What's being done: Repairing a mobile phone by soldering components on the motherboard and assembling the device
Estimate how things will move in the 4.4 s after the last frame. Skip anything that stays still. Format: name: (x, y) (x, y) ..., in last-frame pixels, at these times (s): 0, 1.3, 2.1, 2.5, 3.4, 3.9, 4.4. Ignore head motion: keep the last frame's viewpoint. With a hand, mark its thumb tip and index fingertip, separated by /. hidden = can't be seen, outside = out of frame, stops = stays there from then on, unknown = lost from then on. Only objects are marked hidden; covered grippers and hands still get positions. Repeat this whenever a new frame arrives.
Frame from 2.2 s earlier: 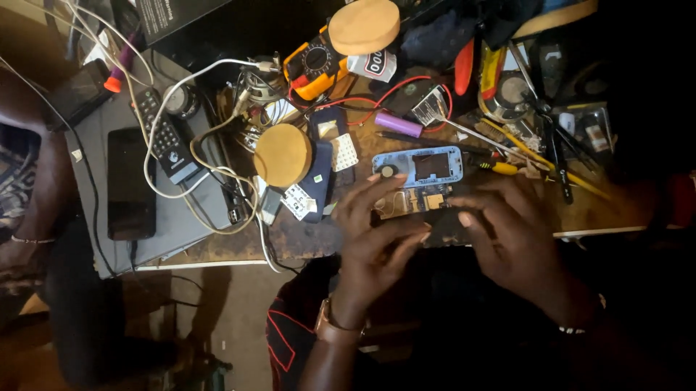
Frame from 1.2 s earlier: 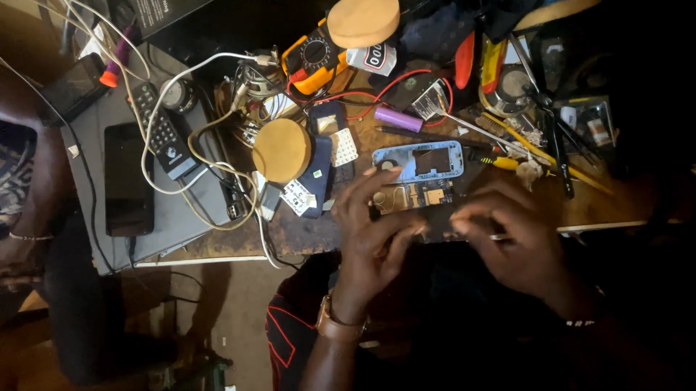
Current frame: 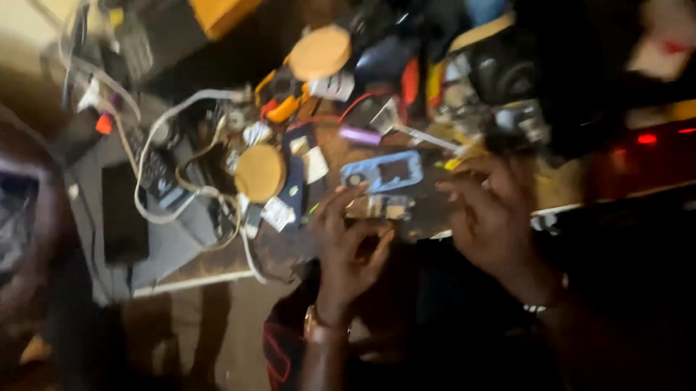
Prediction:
black-handled soldering iron: hidden (595, 258) (501, 203) (486, 210) (479, 213) stops
right hand: (463, 195)/(439, 184) outside (537, 194)/(528, 192) (520, 197)/(516, 195) (508, 206)/(498, 206) stops

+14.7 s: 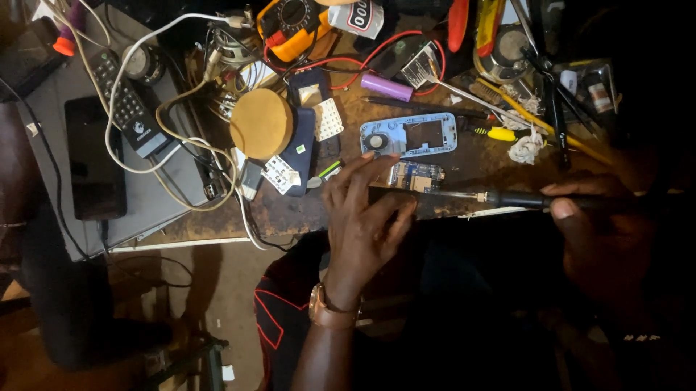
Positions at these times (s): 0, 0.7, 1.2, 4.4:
phone motherboard: (408, 177) (410, 176) (409, 177) (394, 164)
black-handled soldering iron: (521, 200) (560, 187) (555, 190) hidden
right hand: (563, 199)/(553, 191) (615, 182)/(605, 180) (606, 182)/(594, 178) outside

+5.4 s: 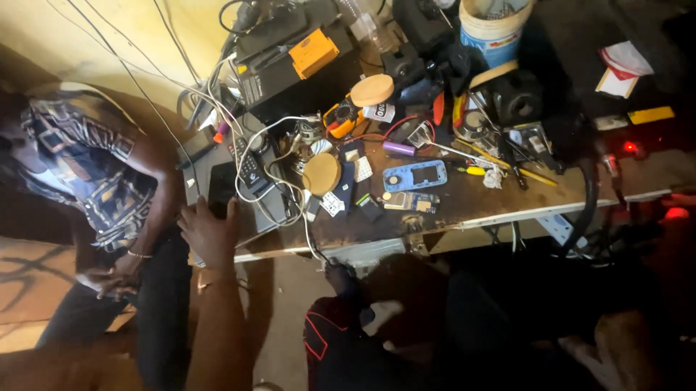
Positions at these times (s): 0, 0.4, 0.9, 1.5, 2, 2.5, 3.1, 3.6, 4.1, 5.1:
left hand: (232, 201)/(203, 198) (243, 196)/(215, 200) (234, 218)/(216, 216) (292, 373)/(266, 365) (296, 379)/(275, 368) (298, 381)/(276, 370) (290, 373)/(273, 366) (294, 380)/(276, 369) (293, 374)/(276, 369) (293, 371)/(274, 370)
right hand: (655, 235)/(653, 226) outside/(692, 243) unknown

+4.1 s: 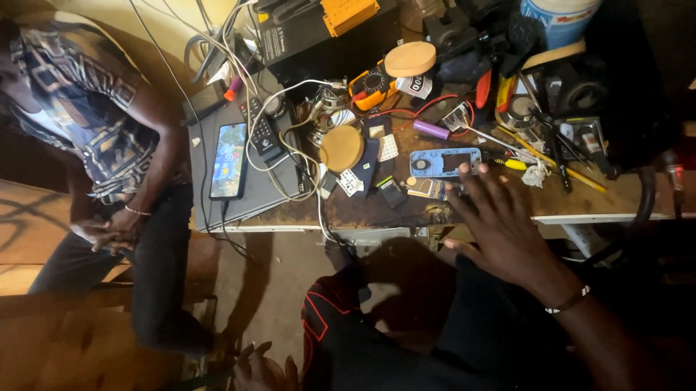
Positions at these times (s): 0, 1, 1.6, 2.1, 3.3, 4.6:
right hand: (446, 244)/(446, 187) (449, 244)/(445, 187) (451, 244)/(445, 187) (451, 244)/(445, 188) (514, 175)/(507, 204) (454, 215)/(466, 172)

